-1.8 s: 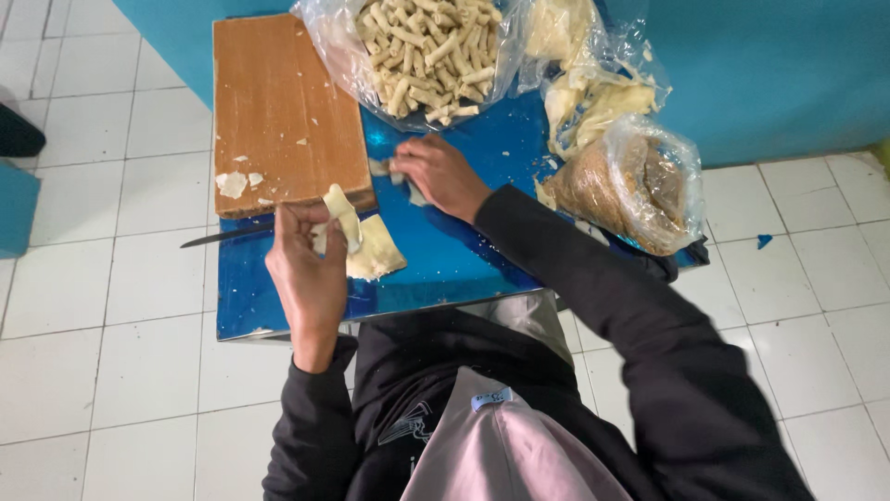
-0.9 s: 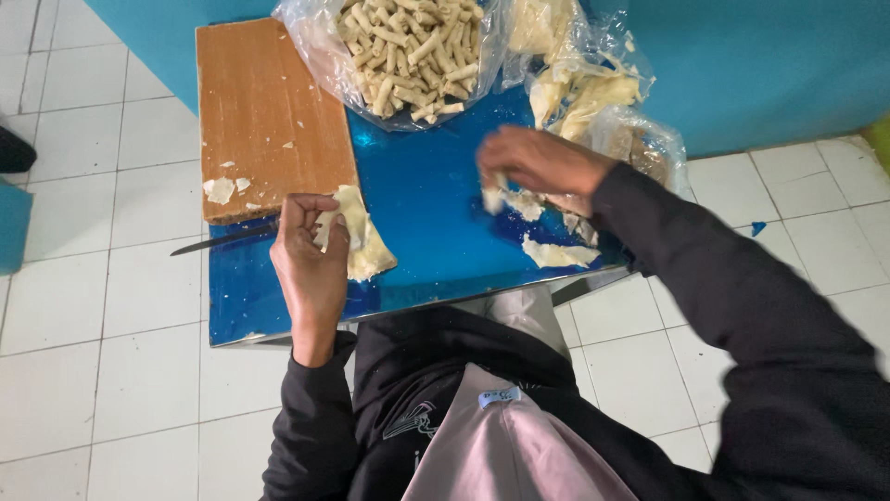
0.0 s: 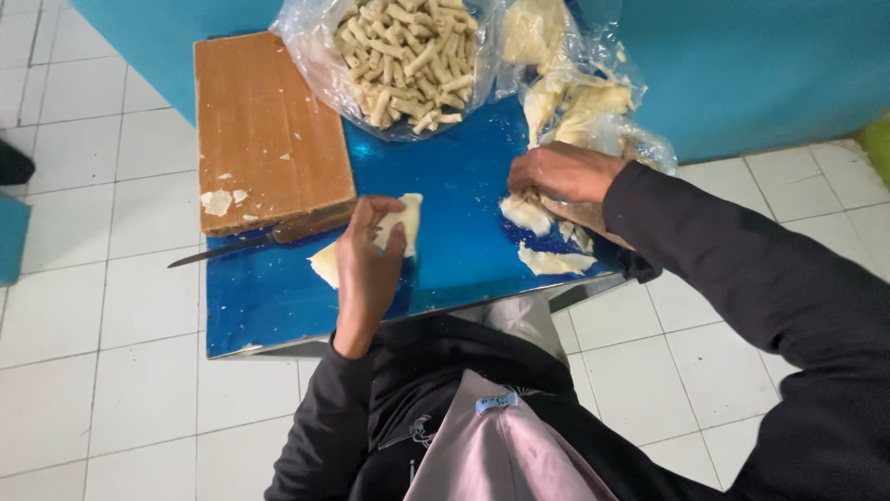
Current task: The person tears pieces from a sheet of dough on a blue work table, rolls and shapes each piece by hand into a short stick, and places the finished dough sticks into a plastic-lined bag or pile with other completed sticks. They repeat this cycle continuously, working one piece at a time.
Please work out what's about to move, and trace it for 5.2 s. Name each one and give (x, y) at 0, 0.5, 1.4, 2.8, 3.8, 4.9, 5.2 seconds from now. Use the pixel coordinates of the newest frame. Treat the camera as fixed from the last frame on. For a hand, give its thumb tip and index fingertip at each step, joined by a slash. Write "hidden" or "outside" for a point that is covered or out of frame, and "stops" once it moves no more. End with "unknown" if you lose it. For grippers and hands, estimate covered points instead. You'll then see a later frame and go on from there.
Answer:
thin dough wrapper: (400, 224) (453, 239) stops
bunch of torn dough scraps: (526, 212) (532, 224) (541, 252) (561, 247) stops
torn strip of dough: (555, 260) (555, 260) hidden (544, 206) (551, 200) (454, 254) (486, 247)
left hand: (401, 225)/(397, 207) (435, 239)/(439, 211) (491, 263)/(491, 224) (550, 236)/(537, 228) (480, 245)/(492, 242) (432, 246)/(430, 243) (467, 249)/(478, 232)
right hand: (522, 179)/(509, 184) (525, 166)/(506, 167) (563, 265)/(542, 238) (555, 208)/(554, 217) (565, 211)/(562, 206) (472, 250)/(469, 232) (495, 250)/(493, 237)

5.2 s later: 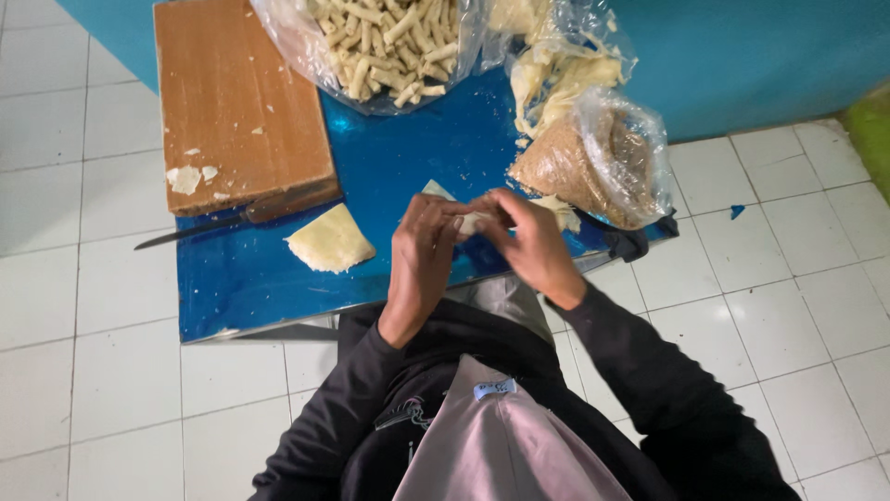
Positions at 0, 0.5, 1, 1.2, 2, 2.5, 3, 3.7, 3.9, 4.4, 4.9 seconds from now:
thin dough wrapper: (437, 193) (437, 193) (437, 193) (437, 193) (437, 193) (437, 193) (437, 193) (437, 193) (437, 193) (438, 213) (444, 219)
torn strip of dough: (470, 223) (441, 216) (441, 216) (441, 216) (441, 216) (441, 216) (441, 216) hidden hidden hidden hidden
left hand: (451, 225)/(462, 206) (443, 255)/(440, 223) (443, 257)/(436, 222) (444, 259)/(434, 224) (447, 257)/(437, 223) (432, 230)/(437, 215) (424, 232)/(414, 208) (421, 242)/(412, 226) (423, 241)/(416, 223) (433, 247)/(425, 220) (430, 241)/(430, 227)
right hand: (479, 225)/(477, 211) (562, 99)/(553, 100) (544, 109)/(528, 120) (497, 185)/(457, 188) (474, 188)/(430, 169) (580, 143)/(559, 155) (650, 188)/(641, 187) (444, 221)/(447, 217) (434, 224)/(432, 223) (493, 247)/(455, 222) (490, 215)/(474, 212)

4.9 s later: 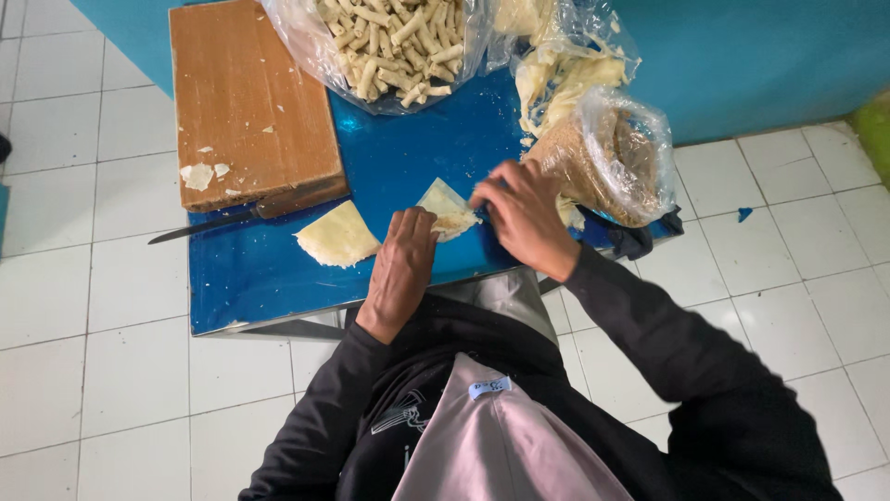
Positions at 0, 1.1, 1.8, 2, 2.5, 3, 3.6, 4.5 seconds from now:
left hand: (434, 234)/(434, 220) (451, 255)/(454, 217) (441, 251)/(433, 216) (442, 248)/(437, 211) (434, 212)/(436, 210) (434, 233)/(435, 213) (431, 223)/(429, 208) (428, 217)/(430, 199)
right hand: (494, 210)/(478, 207) (464, 220)/(473, 214) (470, 234)/(462, 223) (459, 220)/(462, 213) (453, 212)/(450, 209) (445, 217)/(447, 214) (440, 219)/(447, 216) (441, 213)/(447, 201)

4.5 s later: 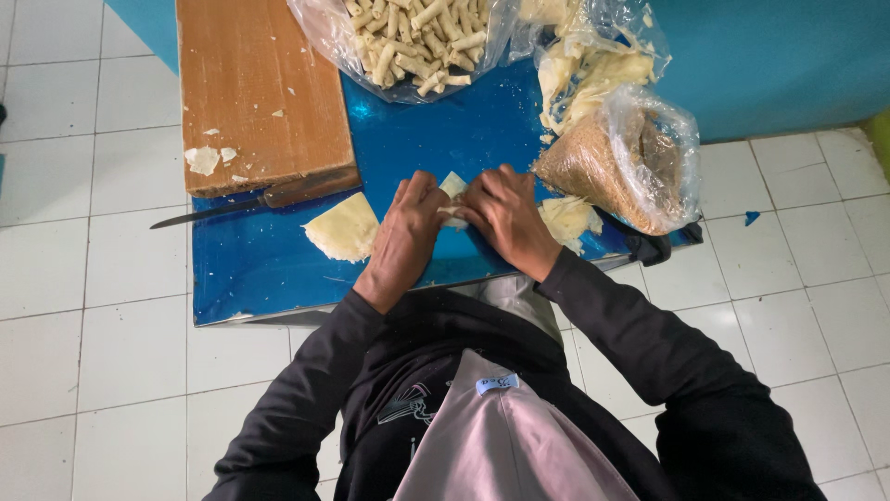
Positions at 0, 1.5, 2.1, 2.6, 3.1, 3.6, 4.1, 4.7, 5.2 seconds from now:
thin dough wrapper: (452, 206) (482, 156) hidden hidden hidden hidden hidden hidden hidden
left hand: (443, 219)/(447, 202) (444, 209)/(430, 205) (436, 209)/(421, 192) (441, 222)/(431, 203) (439, 214)/(424, 182) (453, 228)/(444, 195) (448, 217)/(448, 197) (448, 223)/(456, 205) (450, 195)/(451, 194)
right hand: (457, 215)/(463, 203) (492, 153)/(486, 147) (656, 101)/(648, 104) (679, 189)/(663, 192) (618, 146)/(622, 146) (467, 209)/(462, 205) (522, 223)/(493, 216) (477, 227)/(481, 208) (470, 201)/(476, 199)

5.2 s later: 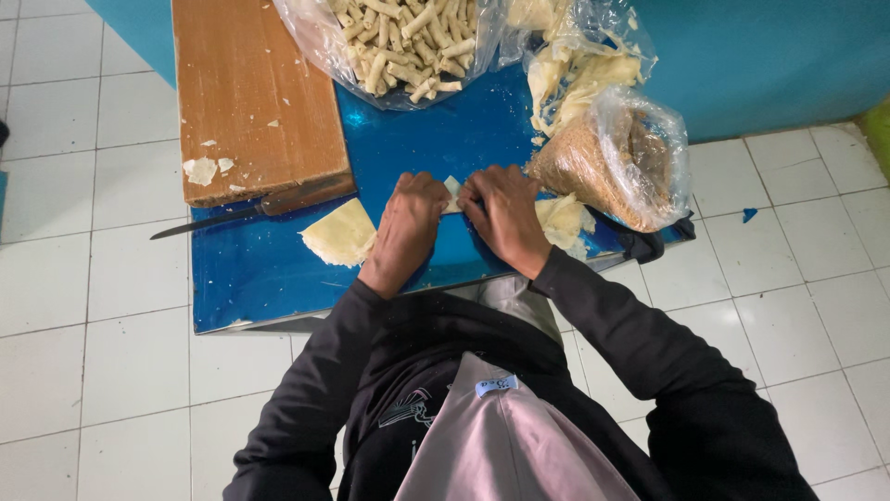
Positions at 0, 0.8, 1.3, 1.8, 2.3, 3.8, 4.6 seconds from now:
stack of wedge-shaped dough sheets: (339, 234) (339, 234) (339, 234) (339, 234) (339, 234) (355, 225) (346, 226)
thin translucent dough wrapper: (452, 196) (450, 196) (446, 193) (450, 187) (446, 174) hidden hidden
left hand: (443, 198)/(445, 198) (446, 210)/(439, 198) (440, 208)/(440, 194) (435, 197)/(437, 189) (401, 198)/(403, 178) (323, 217)/(331, 219) (415, 214)/(393, 203)
right hand: (463, 204)/(469, 202) (455, 207)/(460, 200) (454, 203)/(456, 194) (467, 197)/(461, 188) (471, 182)/(452, 166) (357, 217)/(366, 211) (416, 198)/(414, 202)

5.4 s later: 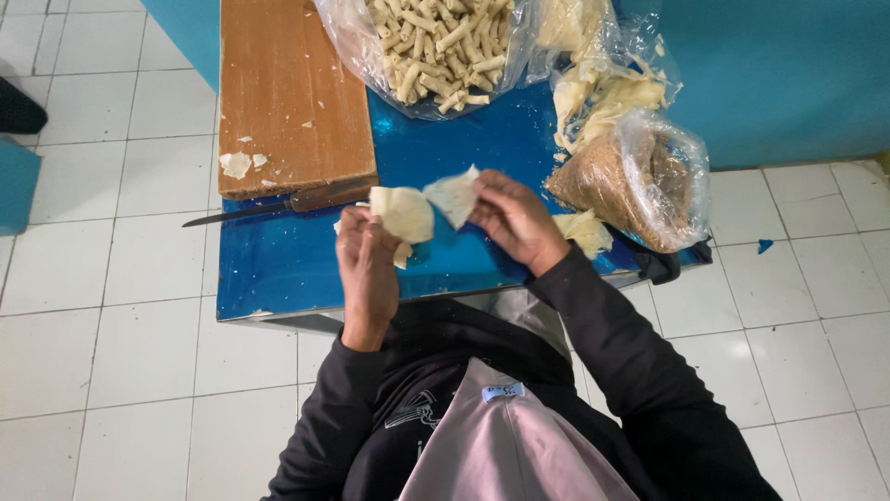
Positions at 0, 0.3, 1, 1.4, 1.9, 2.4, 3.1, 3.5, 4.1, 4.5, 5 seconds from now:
translucent dough wedge: (453, 195) (464, 179) (464, 187) stops
cream dough wedge: (402, 213) (383, 212) (465, 224) (469, 212) stops
left hand: (374, 219)/(375, 217) (364, 215)/(356, 217) (450, 226)/(425, 204) (451, 222)/(443, 194) (473, 244)/(467, 214) (473, 242)/(468, 215) (473, 244)/(465, 217) (473, 245)/(465, 217) (473, 244)/(465, 216) (474, 245)/(466, 217) (465, 241)/(452, 212)
right hand: (480, 182)/(475, 179) (472, 199)/(475, 191) (475, 221)/(480, 191) (478, 207)/(478, 162) (576, 124)/(577, 132) (587, 139)/(572, 139) (499, 209)/(469, 204) (510, 202)/(469, 192) (514, 181)/(474, 155) (510, 197)/(469, 169) (684, 196)/(659, 199)

